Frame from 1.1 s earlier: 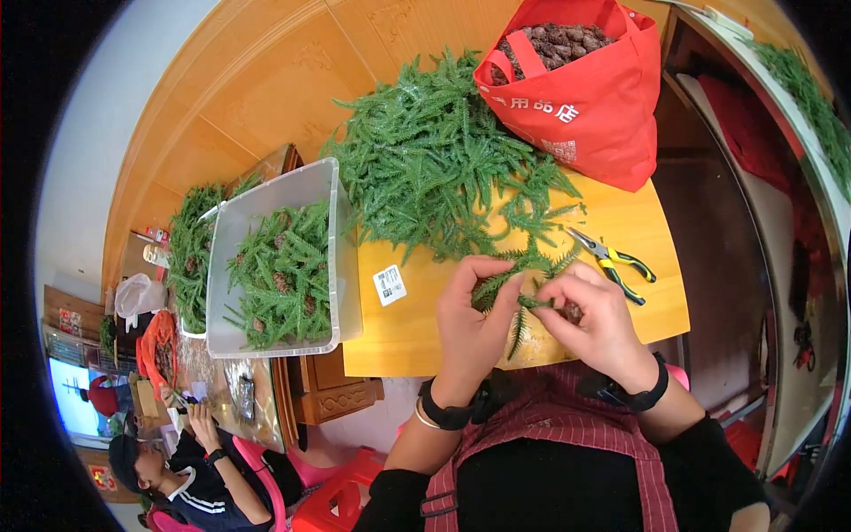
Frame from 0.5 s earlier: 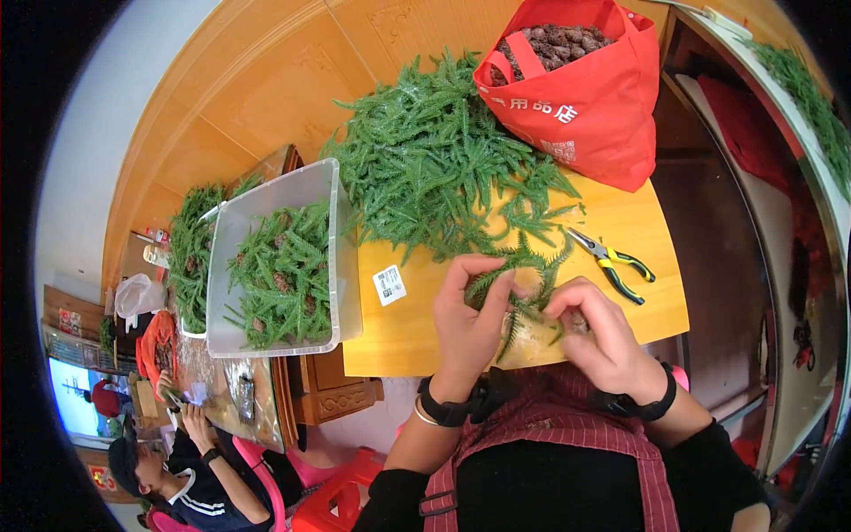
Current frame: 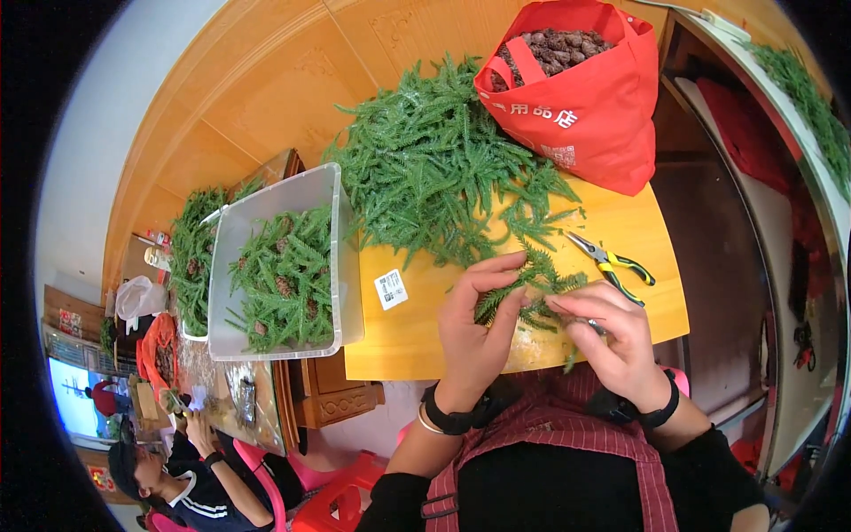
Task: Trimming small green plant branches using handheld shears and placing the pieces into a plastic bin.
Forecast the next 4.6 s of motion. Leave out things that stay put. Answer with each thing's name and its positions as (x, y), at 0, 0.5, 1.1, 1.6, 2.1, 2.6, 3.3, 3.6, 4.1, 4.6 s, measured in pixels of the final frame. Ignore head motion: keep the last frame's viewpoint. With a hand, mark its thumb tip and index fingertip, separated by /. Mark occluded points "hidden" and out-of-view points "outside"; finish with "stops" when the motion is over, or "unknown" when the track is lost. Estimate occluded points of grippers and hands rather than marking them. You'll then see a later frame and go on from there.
green fir sprig with pine cone: (535, 295) (545, 292) (547, 292) (542, 295) (538, 296) (542, 304) (537, 313) (546, 324) (554, 338) (554, 329)
dark shiny wire spool: (597, 327) (599, 323) (594, 322) (590, 322) (588, 322) (587, 326) (581, 317) (587, 315) hidden hidden
left hand: (515, 291)/(510, 280) (525, 299)/(518, 286) (531, 301)/(526, 284) (540, 306)/(532, 285) (549, 313)/(526, 276) (545, 320)/(536, 287) (527, 325)/(525, 304) (536, 337)/(542, 313) (545, 349)/(549, 329) (546, 339)/(546, 321)
right hand: (571, 328)/(552, 305) (564, 321)/(571, 301) (552, 321)/(573, 293) (551, 324)/(570, 296) (550, 322)/(564, 298) (554, 326)/(565, 302) (570, 328)/(588, 291) (562, 323)/(557, 291) (570, 339)/(567, 317) (566, 317)/(574, 304)

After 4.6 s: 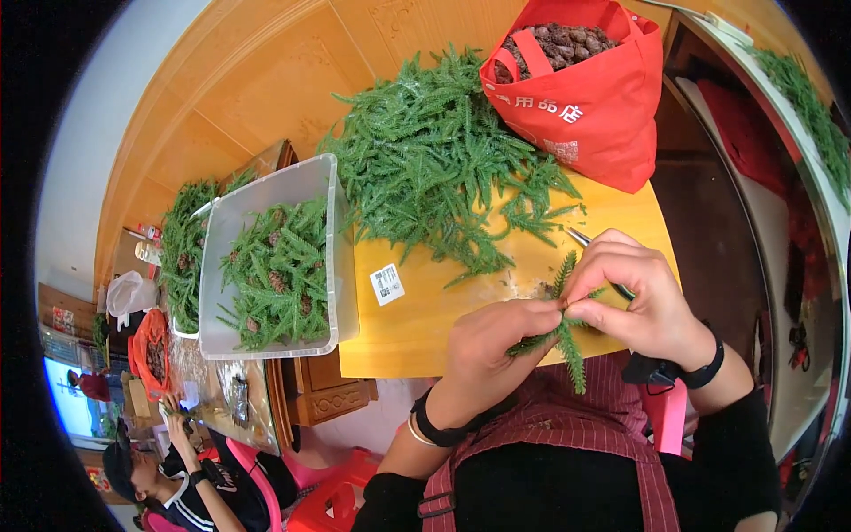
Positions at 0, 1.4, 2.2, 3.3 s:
green fir sprig with pine cone: (561, 327) (518, 367) (516, 386) (526, 292)
yellow and black pliers: (582, 241) (679, 280) (622, 319) (617, 288)
left hand: (552, 337)/(553, 319) (523, 360)/(511, 319) (529, 392)/(537, 345) (526, 307)/(527, 291)
right hand: (574, 315)/(583, 302) (674, 311)/(673, 309) (635, 328)/(649, 315) (623, 316)/(644, 306)

